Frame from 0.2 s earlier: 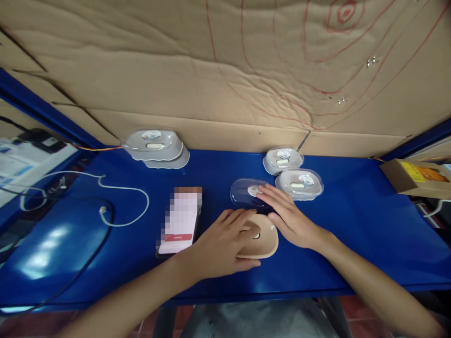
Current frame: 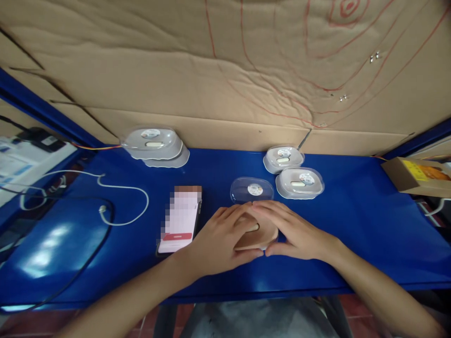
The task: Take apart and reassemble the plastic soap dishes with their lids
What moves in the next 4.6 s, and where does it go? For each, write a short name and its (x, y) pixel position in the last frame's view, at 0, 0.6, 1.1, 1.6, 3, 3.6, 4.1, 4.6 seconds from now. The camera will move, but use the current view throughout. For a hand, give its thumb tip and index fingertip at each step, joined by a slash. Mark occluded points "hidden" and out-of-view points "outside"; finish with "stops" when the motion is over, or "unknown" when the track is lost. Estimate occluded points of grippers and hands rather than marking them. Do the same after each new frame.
peach soap dish shell with slot: (255, 232) (259, 234) (259, 236) (259, 212) (256, 220) (255, 221) (256, 230) (254, 227)
cream soap dish base: (252, 228) (264, 255) (276, 267) (260, 263) hidden (250, 221) (253, 228) (252, 224)
left hand: (260, 254)/(260, 223) (263, 249)/(262, 223) (261, 264)/(265, 231) (255, 233)/(263, 212) (257, 250)/(262, 215) (253, 242)/(258, 221) (252, 250)/(262, 220) (252, 244)/(259, 204)
right hand: (265, 259)/(252, 209) (269, 264)/(257, 204) (298, 284)/(270, 225) (280, 295)/(254, 235) (259, 247)/(250, 236) (270, 197)/(256, 179) (264, 197)/(256, 184) (269, 209)/(259, 203)

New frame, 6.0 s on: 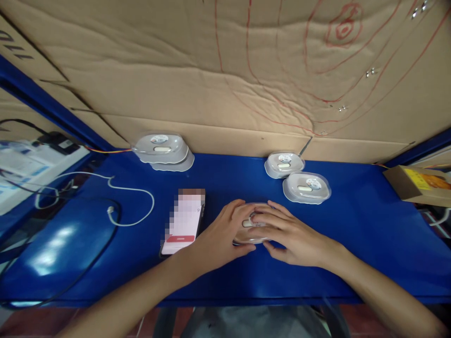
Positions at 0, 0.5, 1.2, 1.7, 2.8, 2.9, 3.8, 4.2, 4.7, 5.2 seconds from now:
peach soap dish shell with slot: (252, 227) (256, 236) (252, 221) (256, 222) (254, 209) (252, 205) (251, 167) stops
clear oval lid with sticker: (254, 221) (258, 227) (254, 216) (257, 216) (255, 204) (253, 200) (252, 162) stops
gray soap dish shell with slot: (307, 189) (307, 189) (307, 189) (307, 189) (307, 189) (307, 189) (291, 199) (273, 222) (269, 230) (275, 246)
clear oval lid with sticker: (308, 185) (308, 185) (308, 185) (308, 185) (308, 185) (308, 185) (292, 195) (275, 217) (271, 223) (275, 208)
cream soap dish base: (305, 189) (305, 189) (305, 189) (305, 189) (305, 189) (305, 189) (282, 211) (272, 221) (268, 228) (274, 244)
left hand: (253, 246)/(257, 208) (260, 259)/(259, 214) (254, 231)/(241, 193) (252, 244)/(260, 206) (246, 226)/(257, 202) (248, 229)/(260, 206) (253, 241)/(267, 223) (256, 243)/(267, 220) (257, 256)/(268, 217) (258, 274)/(267, 218)
right hand: (268, 242)/(246, 235) (271, 249)/(252, 242) (266, 239)/(253, 227) (265, 238)/(251, 229) (264, 224)/(245, 221) (263, 219)/(246, 211) (295, 214)/(287, 194) (284, 239)/(273, 207) (278, 248)/(269, 211) (282, 226)/(277, 197)

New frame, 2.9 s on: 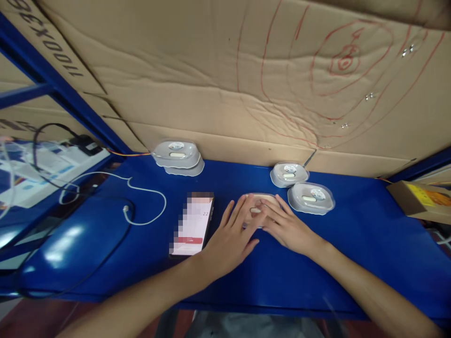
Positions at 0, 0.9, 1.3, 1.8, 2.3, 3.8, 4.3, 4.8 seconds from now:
peach soap dish shell with slot: (259, 211) (258, 174) stops
clear oval lid with sticker: (259, 207) (259, 170) stops
gray soap dish shell with slot: (311, 200) (296, 208) (279, 230) (275, 237) (281, 253) (272, 245) (282, 225) (270, 225)
clear oval lid with sticker: (312, 195) (297, 203) (280, 225) (277, 230) (281, 215) (270, 195) stops
cream soap dish base: (309, 199) (288, 219) (277, 228) (274, 235) (279, 251) (270, 261) (279, 255) (275, 276)
left hand: (254, 235)/(266, 212) (258, 247)/(272, 230) (261, 249)/(273, 227) (261, 263)/(274, 224) (262, 281)/(273, 225) (257, 266)/(270, 225) (260, 280)/(265, 263) (264, 315)/(262, 301)
right hand: (268, 226)/(253, 218) (300, 223)/(292, 202) (289, 247)/(278, 214) (283, 256)/(275, 218) (287, 233)/(283, 205) (277, 268)/(267, 237) (287, 241)/(279, 220) (274, 249)/(266, 220)

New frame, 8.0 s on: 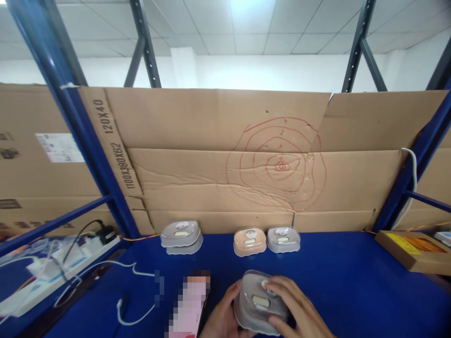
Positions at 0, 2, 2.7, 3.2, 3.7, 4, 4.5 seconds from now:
peach soap dish shell with slot: (249, 243) (249, 243) (246, 267) (256, 314) (252, 307) outside outside
clear oval lid with sticker: (249, 238) (249, 238) (248, 261) (258, 302) (254, 295) (256, 266) (246, 246)
cream soap dish base: (249, 244) (249, 244) (250, 267) (256, 310) (253, 304) (261, 333) outside
gray soap dish shell with slot: (261, 304) (286, 270) (296, 261) stops
clear oval lid with sticker: (262, 293) (288, 263) (297, 256) stops
cream soap dish base: (261, 302) hidden (295, 262) stops
right hand: (271, 323)/(265, 289) (279, 284)/(266, 257) (249, 287)/(245, 256) (276, 312)/(263, 280) outside/(260, 283) (271, 283)/(265, 263) (272, 286)/(261, 285)

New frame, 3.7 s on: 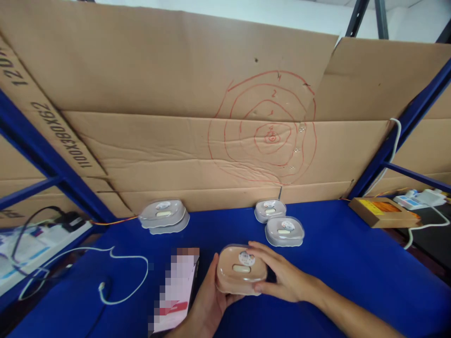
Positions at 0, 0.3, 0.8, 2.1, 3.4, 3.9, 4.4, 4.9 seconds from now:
peach soap dish shell with slot: (241, 271) (250, 295) (255, 300) (247, 253) (249, 248) (240, 264) (240, 267) (239, 268)
clear oval lid with sticker: (242, 264) (244, 239) (232, 221) stops
cream soap dish base: (241, 269) (249, 290) (255, 299) (262, 304) (246, 269) (241, 264) stops
left hand: (220, 253)/(240, 258) (231, 260)/(251, 276) (236, 264)/(254, 286) (246, 276)/(255, 281) (245, 282)/(228, 245) (230, 254)/(236, 250) (228, 255)/(233, 250) (224, 251)/(234, 250)
right hand: (256, 295)/(247, 251) (258, 250)/(253, 234) (259, 252)/(249, 252) (262, 267)/(249, 255) (264, 254)/(258, 250) (256, 281)/(247, 278) (250, 233)/(238, 223) (242, 228)/(238, 217)

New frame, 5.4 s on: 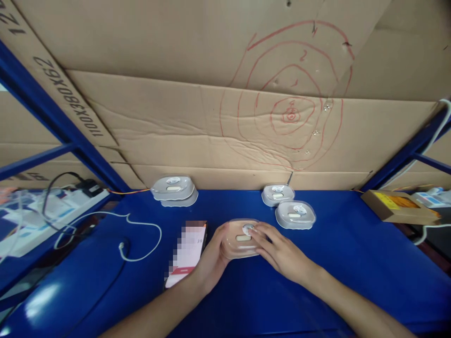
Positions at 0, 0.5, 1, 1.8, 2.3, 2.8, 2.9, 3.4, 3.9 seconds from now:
peach soap dish shell with slot: (243, 240) (245, 243) (244, 244) (249, 254) (257, 258) (258, 271) (258, 272) (257, 274) (256, 249)
clear oval lid with sticker: (244, 234) (248, 235) (247, 236) (253, 240) (259, 238) (266, 245) (266, 245) (263, 242) (262, 232)
cream soap dish base: (243, 238) (245, 241) (244, 242) (250, 250) hidden hidden hidden hidden hidden
left hand: (231, 223)/(244, 224) (233, 225)/(246, 225) (233, 226)/(244, 225) (236, 228)/(245, 230) (253, 266)/(245, 229) (250, 272)/(248, 236) (251, 277)/(251, 243) (252, 286)/(243, 244) (251, 274)/(264, 254)
right hand: (259, 251)/(248, 231) (261, 252)/(251, 233) (256, 261)/(246, 238) (259, 270)/(250, 245) (268, 270)/(264, 239) (270, 288)/(260, 244) (273, 285)/(259, 245) (270, 283)/(263, 244) (266, 257)/(253, 242)

